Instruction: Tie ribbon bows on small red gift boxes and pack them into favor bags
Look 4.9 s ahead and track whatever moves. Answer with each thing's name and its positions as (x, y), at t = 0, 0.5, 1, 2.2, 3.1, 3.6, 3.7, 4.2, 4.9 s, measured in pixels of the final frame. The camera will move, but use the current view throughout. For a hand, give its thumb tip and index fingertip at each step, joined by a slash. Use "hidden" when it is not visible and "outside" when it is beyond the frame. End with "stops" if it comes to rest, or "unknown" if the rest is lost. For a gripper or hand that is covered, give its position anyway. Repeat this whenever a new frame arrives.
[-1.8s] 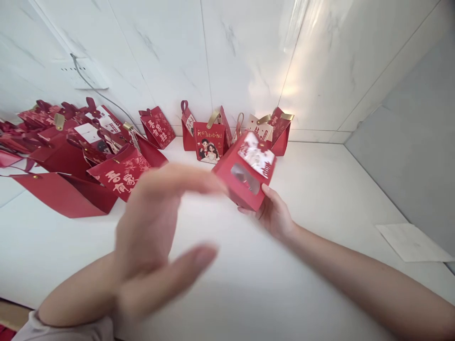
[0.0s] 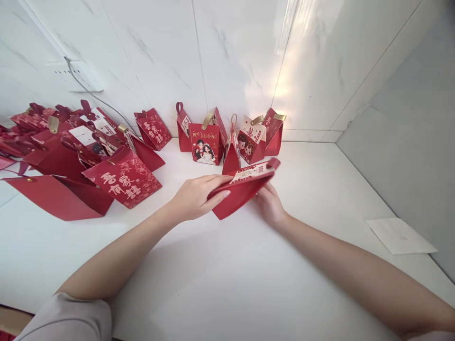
red gift box with clear window and white card: (242, 189) (232, 186) (233, 187) (235, 188) (236, 191) (237, 192) (237, 192) (236, 193) (235, 186)
right hand: (253, 182)/(248, 175) (247, 189)/(258, 171) (231, 170)/(225, 137) (265, 174)/(253, 168) (266, 189)/(268, 180) (265, 191)/(270, 183) (264, 190)/(272, 184) (267, 185)/(276, 188) (271, 168)/(267, 168)

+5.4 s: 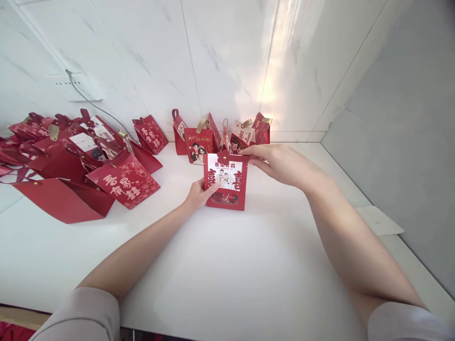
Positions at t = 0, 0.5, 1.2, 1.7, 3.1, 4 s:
red gift box with clear window and white card: (226, 182) (227, 182) (229, 181) (223, 178) (226, 169) (219, 175)
left hand: (219, 185)/(219, 179) (221, 187)/(221, 179) (222, 186)/(221, 180) (208, 179)/(214, 174) (208, 176)/(212, 165) unknown
right hand: (254, 160)/(243, 156) (256, 157)/(248, 158) (242, 166)/(232, 149) (233, 181)/(231, 169) (241, 177)/(236, 162) (228, 198)/(227, 169)

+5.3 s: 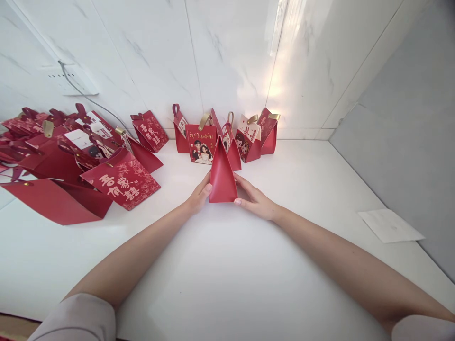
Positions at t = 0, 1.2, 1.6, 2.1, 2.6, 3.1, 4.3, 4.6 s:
red gift box with clear window and white card: (223, 175) (218, 170) (220, 181) (220, 169) (205, 168) (206, 171) (209, 178) (221, 184)
left hand: (210, 184)/(223, 173) (202, 174)/(205, 164) (194, 174)/(213, 169) (200, 168)/(210, 166) (191, 169)/(204, 168) (191, 168)/(204, 167) unknown

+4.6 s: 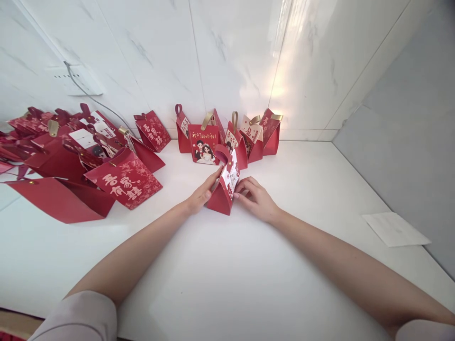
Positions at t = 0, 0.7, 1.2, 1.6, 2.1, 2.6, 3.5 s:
red gift box with clear window and white card: (223, 185) (227, 180) (228, 177) (229, 167) (223, 173) (211, 177) (219, 198)
right hand: (235, 196)/(236, 194) (237, 197)/(243, 193) (239, 193)/(242, 192) (243, 185)/(249, 183) (242, 185)/(242, 175) (237, 212)/(242, 165) (231, 213)/(231, 181)

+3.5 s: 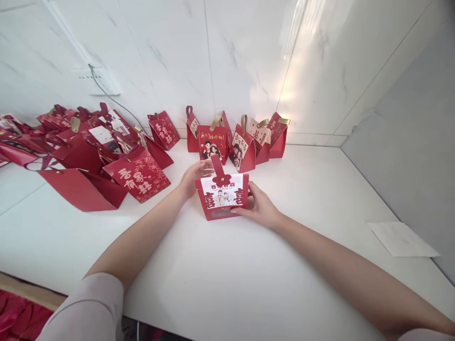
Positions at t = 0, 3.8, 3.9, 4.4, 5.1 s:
left hand: (206, 163)/(211, 163) outside (41, 217)/(40, 212) (220, 180)/(220, 166) (196, 159)/(186, 153)
right hand: (234, 211)/(236, 181) (242, 211)/(240, 196) (240, 211)/(238, 196) (240, 200)/(236, 190) (268, 156)/(275, 151)

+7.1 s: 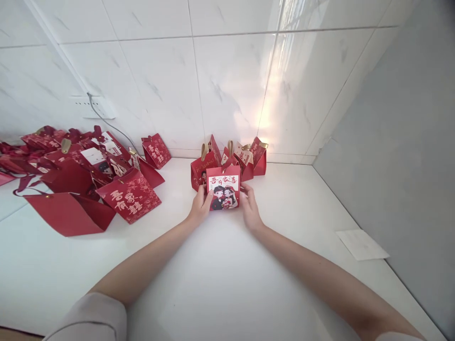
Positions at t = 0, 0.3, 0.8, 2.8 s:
red gift box with cartoon couple card and red loop: (223, 189) (225, 191) (224, 195) (219, 199)
right hand: (244, 192)/(243, 183) (237, 194)/(238, 196) (232, 201)/(231, 195) (229, 208)/(228, 203)

